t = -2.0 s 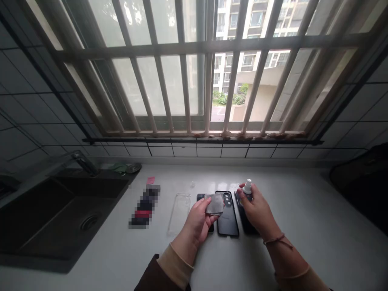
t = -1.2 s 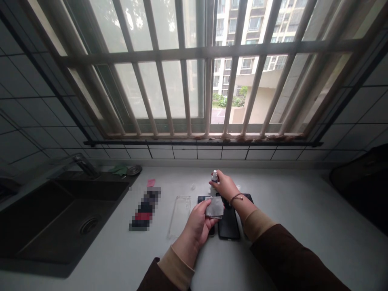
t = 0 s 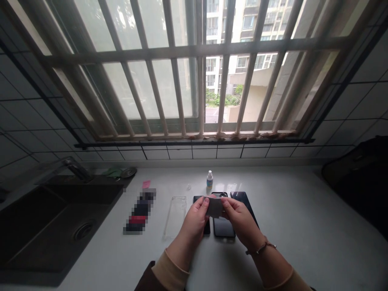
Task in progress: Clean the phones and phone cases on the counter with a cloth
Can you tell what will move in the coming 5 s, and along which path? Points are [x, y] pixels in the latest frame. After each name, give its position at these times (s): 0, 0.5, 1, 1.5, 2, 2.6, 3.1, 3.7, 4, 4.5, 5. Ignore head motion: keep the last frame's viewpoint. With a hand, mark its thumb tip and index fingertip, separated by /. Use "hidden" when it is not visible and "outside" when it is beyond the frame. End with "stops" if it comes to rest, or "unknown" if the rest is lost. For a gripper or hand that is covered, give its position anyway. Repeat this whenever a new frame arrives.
grey cleaning cloth: [215, 208] [218, 205] [217, 209] [221, 219] [226, 203] [218, 207] [218, 204] [208, 210] [202, 222] [220, 210] [213, 202]
clear phone case: [175, 217] [175, 217] [182, 210] [204, 209] [212, 217] [218, 230] [216, 227] [212, 219] [204, 209] [206, 211] [215, 223]
left hand: [210, 198]/[215, 196] [176, 199]/[172, 199] [176, 198]/[178, 200] [196, 191]/[205, 196] [200, 195]/[210, 193] [213, 203]/[231, 210] [211, 201]/[229, 209] [204, 197]/[213, 194] [196, 193]/[204, 190] [198, 193]/[210, 193] [208, 199]/[225, 207]
right hand: [221, 199]/[212, 201] [225, 195]/[220, 201] [222, 199]/[218, 204] [222, 203]/[213, 208] [234, 191]/[227, 196] [221, 204]/[216, 204] [221, 205]/[214, 200] [213, 214]/[206, 211] [208, 226]/[203, 228] [229, 199]/[222, 206] [220, 209]/[212, 202]

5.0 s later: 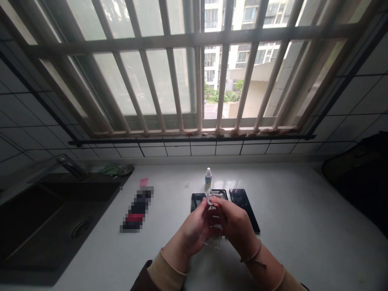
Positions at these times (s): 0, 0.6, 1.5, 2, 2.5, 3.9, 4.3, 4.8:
grey cleaning cloth: [211, 200] [201, 226] [212, 200] [205, 221] [238, 195] [214, 209] [217, 210] [207, 212]
clear phone case: [213, 222] [203, 210] [212, 217] [198, 206] [211, 218] [196, 203] [196, 203] [208, 209]
left hand: [206, 198]/[223, 205] [195, 193]/[204, 192] [202, 196]/[218, 197] [188, 192]/[199, 189] [202, 195]/[219, 201] [189, 192]/[198, 189] [187, 188]/[197, 187] [200, 194]/[208, 193]
right hand: [218, 208]/[210, 200] [207, 225]/[203, 231] [218, 205]/[210, 200] [209, 219]/[210, 228] [246, 187]/[239, 189] [222, 206]/[214, 212] [228, 199]/[221, 206] [214, 216]/[207, 217]

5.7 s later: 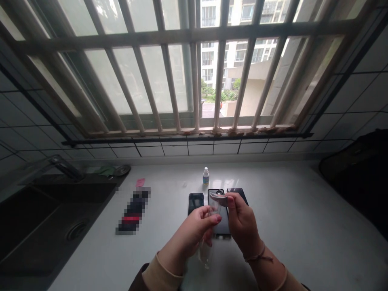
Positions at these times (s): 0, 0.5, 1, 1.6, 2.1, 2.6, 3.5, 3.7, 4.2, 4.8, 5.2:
grey cleaning cloth: [219, 200] [212, 202] [205, 217] [213, 207] [207, 216] [209, 217] [209, 219] [208, 219] [210, 218] [214, 216] [213, 210]
clear phone case: [208, 234] [208, 235] [186, 209] [189, 206] [176, 203] [175, 206] [175, 209] [174, 207] [172, 210] [170, 214] [170, 214]
left hand: [222, 216]/[221, 213] [202, 197]/[204, 202] [173, 193]/[178, 189] [173, 191]/[174, 191] [165, 190]/[163, 193] unknown
right hand: [229, 200]/[222, 201] [222, 208]/[212, 202] [216, 214]/[205, 217] [220, 199]/[214, 205] [216, 205]/[211, 216] [218, 202]/[213, 213] [216, 203]/[212, 214] [215, 203]/[212, 215] [217, 203]/[213, 213] [222, 202]/[216, 210] [218, 200]/[209, 201]

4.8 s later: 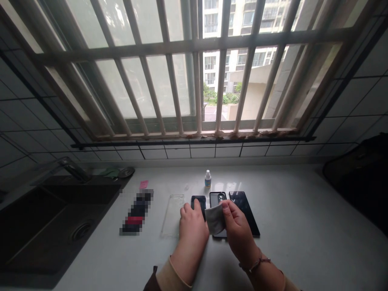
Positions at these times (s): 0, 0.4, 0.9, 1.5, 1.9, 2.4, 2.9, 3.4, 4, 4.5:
grey cleaning cloth: [215, 218] [214, 212] [213, 215] [216, 217] [231, 201] [227, 203] [225, 200] [203, 222] [227, 207] [214, 208]
lilac smartphone: [199, 210] [199, 209] [197, 208] [198, 205] [210, 225] [211, 223] [212, 218] [204, 208] [202, 211] [201, 207]
left hand: [200, 216]/[196, 201] [204, 211]/[191, 200] [204, 208]/[191, 200] [209, 205]/[191, 190] [220, 232]/[220, 208] [220, 229]/[219, 209] [220, 214]/[220, 210] [197, 195]/[207, 202] [207, 203]/[212, 203] [195, 194]/[204, 193]
right hand: [223, 204]/[218, 213] [220, 202]/[211, 204] [216, 202]/[210, 205] [218, 203]/[213, 209] [235, 190]/[231, 194] [232, 193]/[227, 197] [231, 199]/[224, 197] [213, 226]/[201, 216] [233, 196]/[228, 201] [223, 201]/[214, 206]

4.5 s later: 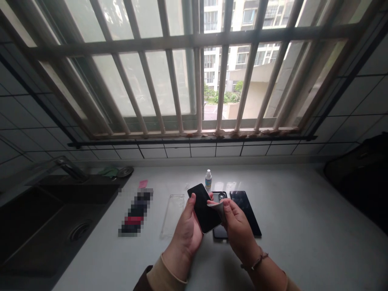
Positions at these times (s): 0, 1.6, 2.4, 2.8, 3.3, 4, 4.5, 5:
grey cleaning cloth: [216, 208] [228, 202] [231, 206] [229, 204] [228, 208] [224, 208] [232, 201] [228, 202]
lilac smartphone: [204, 208] [214, 214] [206, 205] [207, 204] [194, 200] [195, 200] [205, 208] [217, 226]
left hand: [197, 194]/[205, 192] [224, 228]/[218, 204] [211, 209]/[208, 199] [215, 209]/[205, 193] [196, 196]/[196, 196] [203, 199]/[192, 196] [203, 199]/[213, 203] [224, 216]/[227, 227]
right hand: [225, 201]/[216, 206] [230, 196]/[225, 200] [233, 193]/[226, 195] [235, 193]/[227, 194] [236, 195]/[229, 196] [228, 199]/[222, 200] [240, 193]/[234, 195] [235, 196]/[227, 198]

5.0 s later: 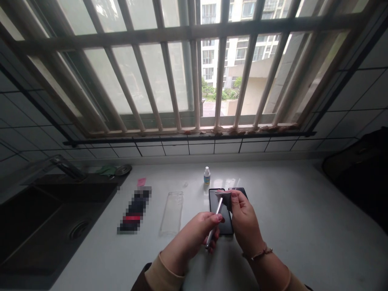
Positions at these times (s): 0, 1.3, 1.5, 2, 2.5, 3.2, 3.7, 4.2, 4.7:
grey cleaning cloth: [225, 199] [225, 213] [237, 195] [205, 215] [212, 218] [207, 211] [218, 224] [211, 217] [230, 200]
lilac smartphone: [214, 223] [204, 209] [212, 220] [210, 217] [204, 210] [205, 214] [200, 208] [200, 204] [206, 221]
left hand: [221, 214]/[225, 224] [197, 193]/[217, 200] [204, 198]/[230, 215] [198, 197]/[220, 207] [193, 194]/[214, 203] [197, 195]/[216, 205] [192, 190]/[209, 196] [205, 198]/[208, 197] [198, 195]/[223, 209]
right hand: [233, 193]/[224, 195] [237, 202]/[228, 205] [248, 189]/[240, 190] [212, 217]/[200, 209] [221, 209]/[212, 212] [212, 213]/[207, 218] [224, 209]/[216, 217] [219, 207]/[209, 217] [240, 192]/[232, 195]

